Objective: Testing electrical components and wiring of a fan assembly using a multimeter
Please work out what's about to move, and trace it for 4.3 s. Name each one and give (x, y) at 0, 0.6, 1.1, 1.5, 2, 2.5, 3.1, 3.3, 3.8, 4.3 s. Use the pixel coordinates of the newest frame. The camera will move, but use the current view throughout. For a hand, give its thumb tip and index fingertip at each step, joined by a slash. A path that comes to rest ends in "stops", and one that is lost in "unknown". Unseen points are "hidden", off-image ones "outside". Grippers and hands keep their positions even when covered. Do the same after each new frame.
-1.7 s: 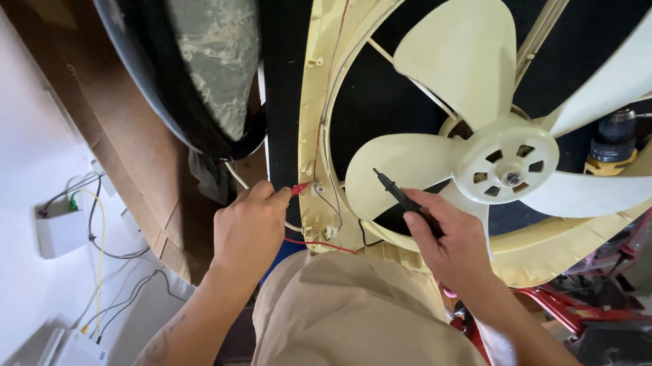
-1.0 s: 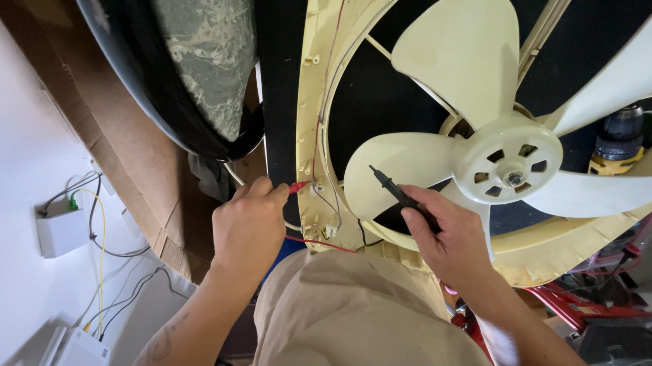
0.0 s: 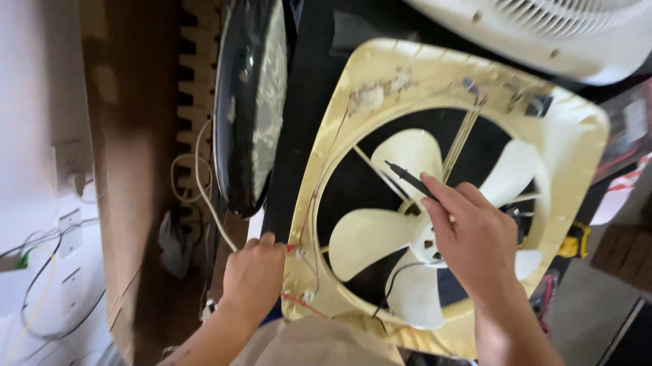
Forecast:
red multimeter probe: (290, 247) (291, 246) (293, 248) (292, 246) (288, 253) (288, 252) (287, 251) (288, 252) (267, 265) (268, 276)
black multimeter probe: (413, 180) (435, 104) (424, 99) (420, 98) (416, 105) (424, 114) (423, 112) (425, 115) (456, 184) (422, 272)
left hand: (263, 265)/(274, 267) (265, 260)/(274, 264) (267, 262)/(275, 267) (269, 261)/(280, 264) (261, 279)/(274, 270) (258, 280)/(272, 274) (259, 279)/(272, 277) (258, 279)/(272, 272) (268, 275)/(257, 273) (278, 276)/(271, 284)
right hand: (429, 197)/(427, 176) (444, 113)/(440, 99) (432, 109)/(430, 95) (431, 111)/(428, 100) (430, 121)/(427, 114) (431, 123)/(424, 116) (431, 121)/(424, 115) (429, 121)/(425, 111) (463, 209)/(462, 206) (426, 280)/(421, 273)

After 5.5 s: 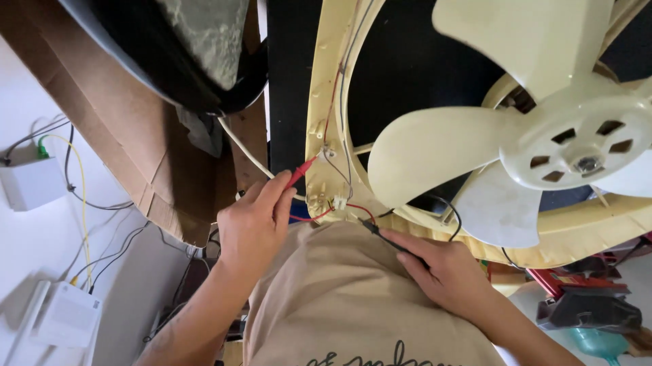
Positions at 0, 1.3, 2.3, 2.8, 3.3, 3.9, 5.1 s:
red multimeter probe: (298, 174) (296, 178) (295, 180) (275, 212) (304, 194) (317, 218) (324, 141)
black multimeter probe: (385, 237) (356, 225) (353, 226) (374, 239) (404, 234) (387, 217) (340, 170)
left hand: (288, 189)/(287, 176) (286, 195)/(286, 182) (280, 196)/(283, 188) (267, 242)/(281, 234) (302, 227)/(323, 214) (314, 232)/(330, 239) (330, 175)/(327, 161)
right hand: (404, 256)/(385, 232) (375, 260)/(362, 228) (378, 267)/(359, 228) (383, 259)/(385, 238) (411, 254)/(412, 236) (406, 245)/(406, 234) outside

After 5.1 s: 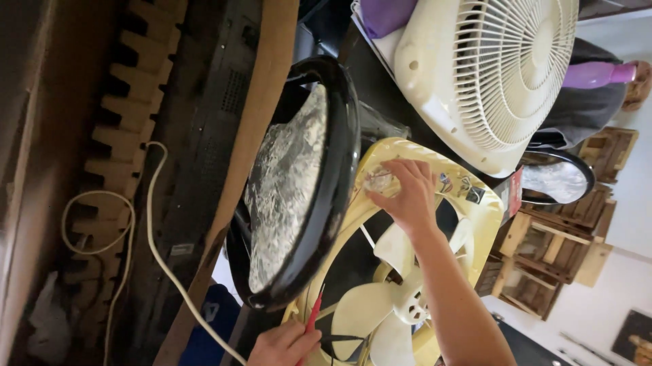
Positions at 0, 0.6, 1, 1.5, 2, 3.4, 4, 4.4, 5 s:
red multimeter probe: (312, 319) (310, 316) (311, 314) (311, 312) (311, 312) (322, 280) (313, 282) (318, 280) (319, 281)
black multimeter probe: (328, 339) (327, 337) (329, 336) (329, 334) (328, 333) (337, 301) stops
left hand: (320, 344)/(318, 334) (315, 343)/(315, 334) (312, 339)/(316, 334) (317, 336)/(316, 329) (313, 335)/(316, 327) (327, 299)/(329, 298) (318, 299)/(320, 300) (320, 300)/(328, 299) (322, 299)/(326, 295)
right hand: (370, 191)/(380, 168) (366, 191)/(381, 166) (368, 190)/(370, 167) (366, 192)/(366, 172) (366, 190)/(364, 171) (385, 187)/(405, 162) (389, 179)/(404, 162) (428, 185)/(436, 173) (426, 203)/(436, 185)

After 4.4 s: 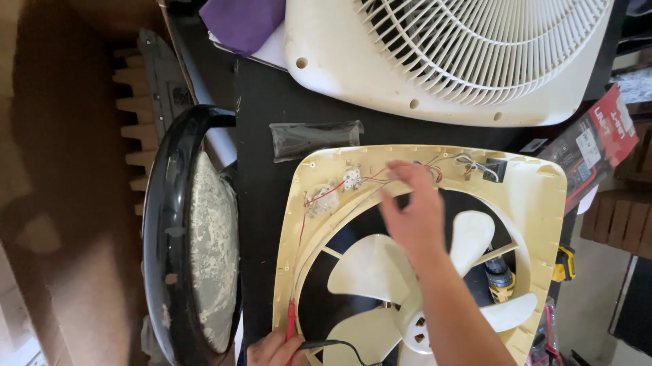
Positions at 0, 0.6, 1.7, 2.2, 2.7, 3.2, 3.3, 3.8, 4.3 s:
red multimeter probe: (291, 321) (293, 322) (287, 322) (288, 326) (290, 330) (291, 336) (291, 333) outside outside
black multimeter probe: (310, 345) (311, 342) (309, 340) (309, 334) (309, 335) (310, 337) (308, 336) outside outside
five-blade white fan rotor: (418, 330) (418, 330) (418, 330) (418, 330) (418, 330) (418, 330) (418, 330) (418, 330) (411, 309)
left hand: (294, 343)/(304, 341) (296, 342)/(303, 336) (299, 340)/(297, 336) (301, 345)/(298, 332) (298, 341)/(299, 331) (299, 347)/(301, 335) (300, 345)/(301, 334) outside outside
right hand: (383, 191)/(389, 174) (400, 208)/(408, 183) (430, 185)/(441, 165) (436, 183)/(430, 173) (437, 175)/(440, 160) (534, 355)/(507, 345) outside outside/(480, 365) (455, 338)/(467, 313)

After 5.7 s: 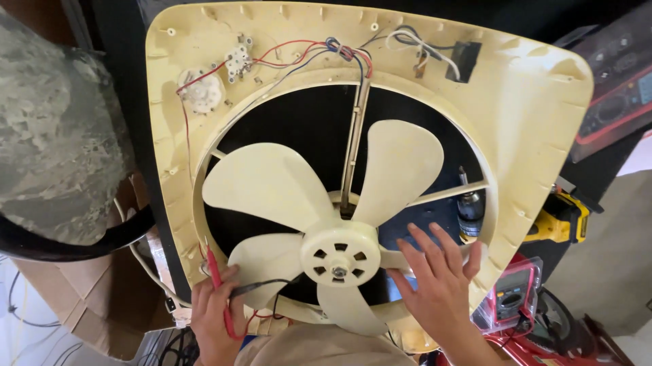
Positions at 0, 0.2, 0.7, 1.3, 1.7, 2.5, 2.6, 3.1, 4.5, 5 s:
red multimeter probe: (218, 283) (216, 281) (214, 264) (192, 220) (193, 218) (195, 216) (195, 215) (199, 215) (201, 218) (203, 219)
black multimeter probe: (242, 290) (241, 290) (241, 276) (224, 235) (226, 229) (230, 232) (231, 232) (234, 232) stops
left hand: (233, 291)/(236, 286) (232, 290)/(236, 284) (240, 270)/(236, 269) (226, 237)/(220, 229) (223, 228)/(218, 226) (227, 227)/(223, 226) stops
right hand: (389, 261)/(401, 247) (386, 262)/(403, 249) (383, 262)/(404, 248) (433, 226)/(448, 207) (472, 88)/(503, 53) (457, 62)/(486, 23) (457, 62)/(486, 24) (455, 59)/(475, 23) (446, 41)/(445, 43) (450, 40)/(441, 38)

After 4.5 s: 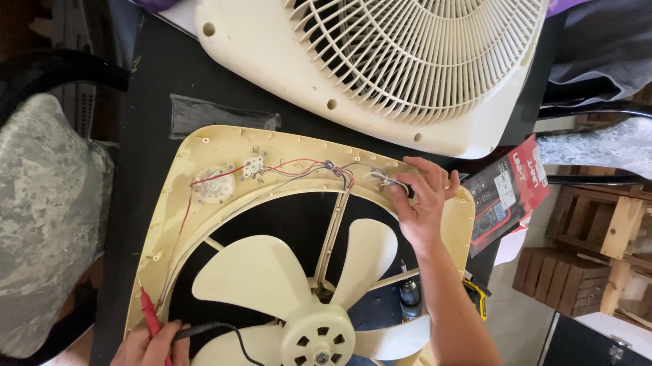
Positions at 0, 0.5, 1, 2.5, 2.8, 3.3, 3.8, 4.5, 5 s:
right hand: (393, 180)/(391, 181) (395, 180)/(389, 177) (397, 181)/(391, 179) (410, 182)/(399, 175) (414, 183)/(409, 175) (412, 184)/(407, 170) (411, 182)/(406, 168) (409, 180)/(407, 172) (409, 194)/(407, 197)

